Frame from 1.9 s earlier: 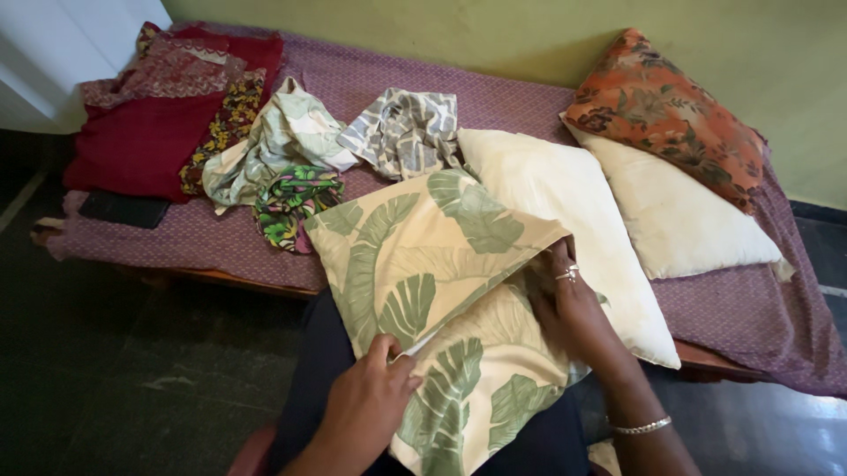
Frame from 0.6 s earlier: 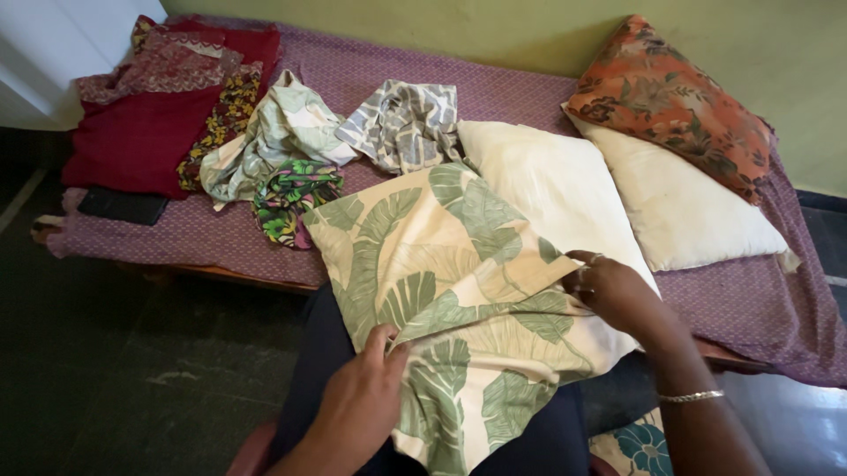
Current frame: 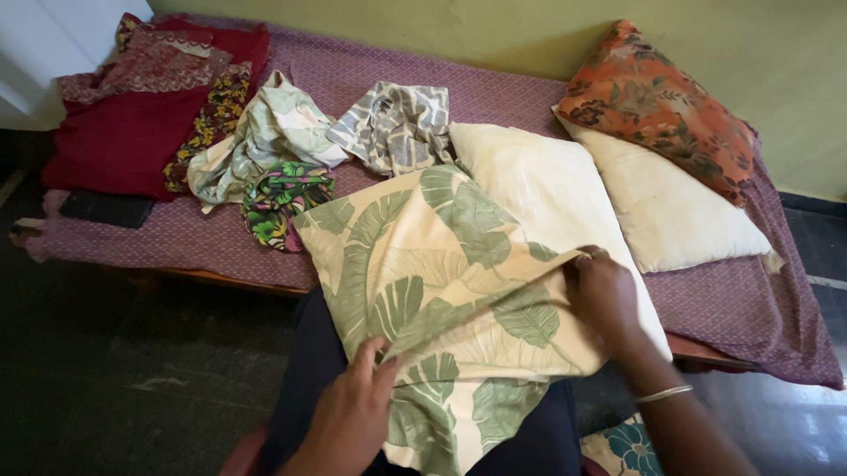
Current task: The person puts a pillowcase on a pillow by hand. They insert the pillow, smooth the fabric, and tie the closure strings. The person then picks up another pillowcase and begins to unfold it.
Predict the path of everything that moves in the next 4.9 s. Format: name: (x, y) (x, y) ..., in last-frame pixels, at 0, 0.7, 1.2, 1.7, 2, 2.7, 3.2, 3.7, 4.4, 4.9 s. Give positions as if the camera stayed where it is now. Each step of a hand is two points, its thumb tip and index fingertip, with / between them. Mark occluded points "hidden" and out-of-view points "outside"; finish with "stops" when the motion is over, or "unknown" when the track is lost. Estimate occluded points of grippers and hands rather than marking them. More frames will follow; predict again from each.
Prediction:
pillow in green leaf-print pillowcase: (447, 307) (447, 304) (450, 300) (448, 306) (443, 279) (528, 343) (479, 294) (363, 242) (370, 201) (376, 224)
left hand: (383, 386)/(390, 358) (386, 413)/(397, 388) (415, 457)/(417, 447) (414, 442)/(420, 425) (347, 332)/(346, 314) (291, 250)/(291, 228) (274, 145)/(242, 156) (249, 186)/(209, 190) (236, 100)/(198, 107) (227, 209)/(234, 153)
right hand: (565, 269)/(571, 269) (609, 319)/(606, 309) (630, 346)/(627, 335) (433, 436)/(424, 384) (464, 371)/(456, 328) (683, 400)/(667, 361) (702, 305)/(703, 268) (485, 220)/(480, 209) (527, 177)/(525, 161) (521, 222)/(527, 184)

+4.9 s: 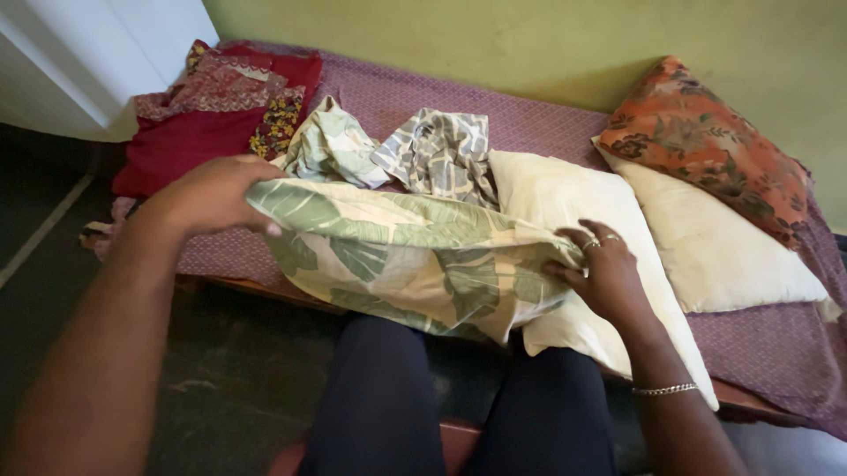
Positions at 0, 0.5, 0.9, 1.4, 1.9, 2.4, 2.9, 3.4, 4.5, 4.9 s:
pillow in green leaf-print pillowcase: (417, 258) (425, 234) (451, 171) (510, 349) (519, 353) (508, 367) (501, 372) (490, 371) (500, 372) (507, 373)
left hand: (282, 235)/(293, 183) (237, 143)/(242, 137) (220, 33)/(219, 32) (311, 418)/(313, 413) (501, 296)/(483, 224) (475, 350)/(451, 289) (500, 300)/(467, 234) (485, 315)/(452, 263) (451, 278)/(417, 250) (449, 281)/(415, 250)
right hand: (560, 265)/(568, 229) (617, 226)/(606, 209) (708, 124)/(695, 106) (690, 400)/(683, 374) (540, 303)/(565, 254) (541, 355)/(579, 309) (541, 356)/(580, 310) (558, 310)/(596, 260) (533, 303)/(570, 270) (482, 271)/(500, 234)

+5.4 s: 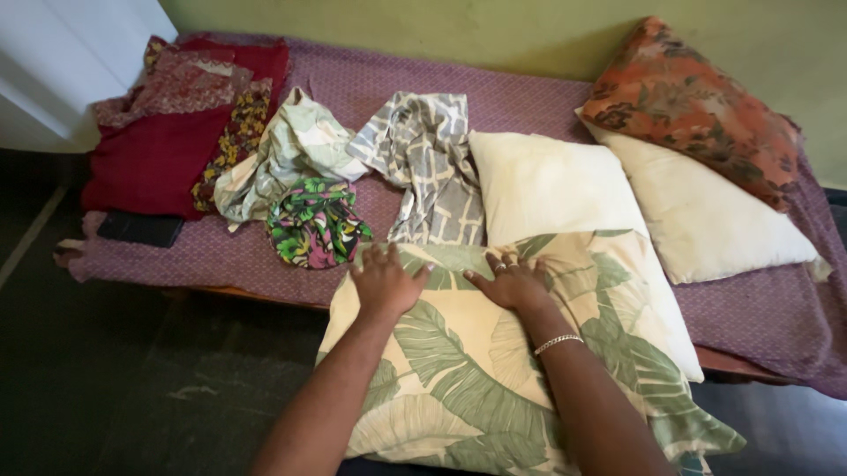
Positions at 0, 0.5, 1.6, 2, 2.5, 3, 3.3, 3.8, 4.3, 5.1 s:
pillow in green leaf-print pillowcase: (503, 354) (490, 352) (509, 415) (504, 412) (505, 418) (489, 423) (487, 427) (513, 426) (509, 424) (502, 427)
left hand: (429, 267)/(389, 243) (378, 277)/(367, 278) (486, 367)/(445, 298) (478, 370)/(443, 304) (454, 343)/(413, 287) (451, 344)/(411, 289) (454, 341)/(413, 290) (510, 471)/(481, 355) (412, 391)/(370, 315) (454, 361)/(434, 303)
right hand: (466, 275)/(491, 252) (608, 309)/(677, 286) (506, 372)/(533, 300) (502, 377)/(527, 310) (508, 378)/(533, 312) (578, 351)/(600, 312) (574, 346)/(596, 308) (471, 430)/(477, 364) (604, 404)/(643, 354) (525, 352)/(546, 308)

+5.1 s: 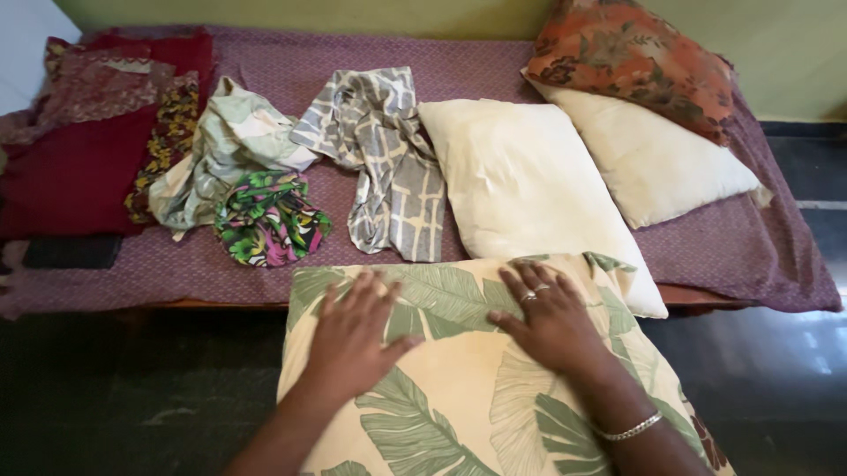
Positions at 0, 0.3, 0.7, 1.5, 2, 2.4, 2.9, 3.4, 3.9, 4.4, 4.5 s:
pillow in green leaf-print pillowcase: (476, 390) (476, 392) (481, 386) (425, 180) (423, 185) (422, 188) (415, 187) (406, 199) (417, 191) stops
plain white pillow: (529, 192) (529, 192) (529, 192) (529, 192) (529, 192) (592, 223) (639, 154) (643, 175) (653, 182) stops
left hand: (421, 335)/(395, 281) (371, 324)/(340, 273) (305, 366)/(301, 353) (263, 147)/(233, 119) (388, 239)/(351, 187) (390, 236)/(352, 188) (386, 244)/(348, 200) (380, 230)/(335, 189) (340, 220)/(284, 216) (372, 253)/(348, 190) (366, 251)/(340, 190)
right hand: (491, 314)/(507, 268) (534, 306)/(556, 268) (646, 344)/(681, 346) (591, 157)/(613, 118) (424, 229)/(429, 182) (619, 222)/(644, 231) (666, 153)/(696, 139) (590, 193)/(625, 180) (519, 190)/(538, 202) (430, 252)/(437, 188) (445, 249)/(453, 181)

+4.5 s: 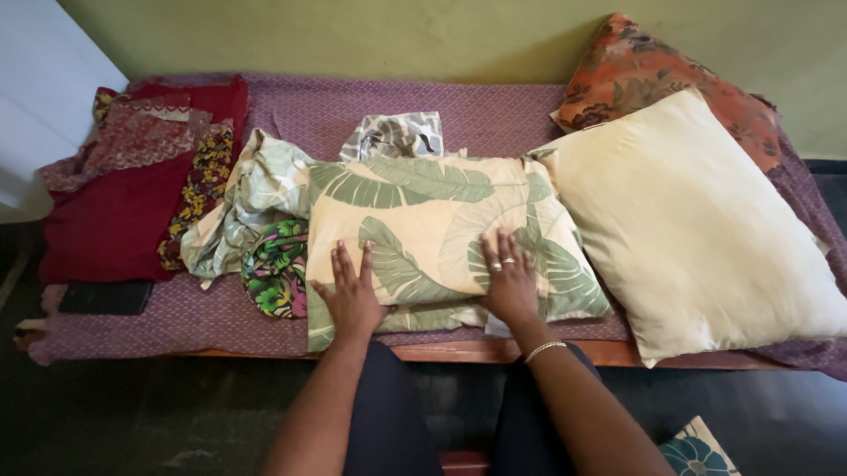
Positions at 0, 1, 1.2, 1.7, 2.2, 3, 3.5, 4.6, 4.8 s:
pillow in green leaf-print pillowcase: (447, 247) (444, 248) (446, 250) (441, 251) (444, 262) (459, 233) (489, 277) (482, 283) (478, 282)
left hand: (393, 303)/(368, 241) (347, 324)/(314, 325) (334, 327)/(318, 333) (315, 346)/(301, 348) (315, 352)/(302, 353) (336, 247)/(332, 233) (383, 186)/(342, 181) (493, 350)/(487, 323) (494, 345)/(487, 310)
right hand: (474, 301)/(483, 232) (554, 311)/(587, 309) (571, 300)/(577, 303) (595, 317)/(588, 315) (578, 304)/(571, 303) (557, 270)/(573, 248) (395, 468)/(402, 414) (542, 340)/(563, 324) (531, 339)/(546, 322)

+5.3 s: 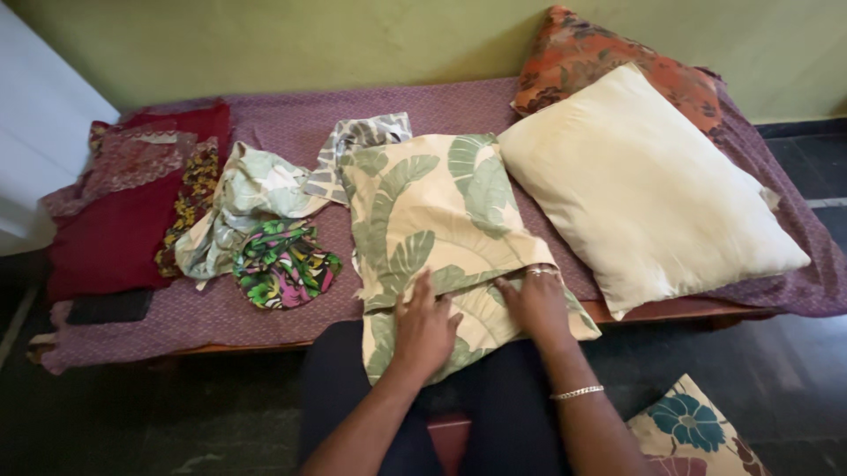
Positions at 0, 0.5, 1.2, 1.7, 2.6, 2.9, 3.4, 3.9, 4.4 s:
left hand: (457, 316)/(448, 293) (426, 305)/(404, 275) (390, 300)/(381, 299) (376, 310)/(371, 297) (386, 326)/(385, 323) (388, 332)/(384, 328) (405, 399)/(401, 366) (370, 375)/(367, 368) (372, 369)/(363, 349)
right hand: (498, 284)/(527, 278) (525, 275)/(539, 256) (514, 288)/(553, 254) (509, 286)/(537, 281) (573, 276)/(574, 271) (559, 283)/(565, 277) (560, 317)/(576, 300) (599, 317)/(598, 310) (607, 308)/(615, 301)

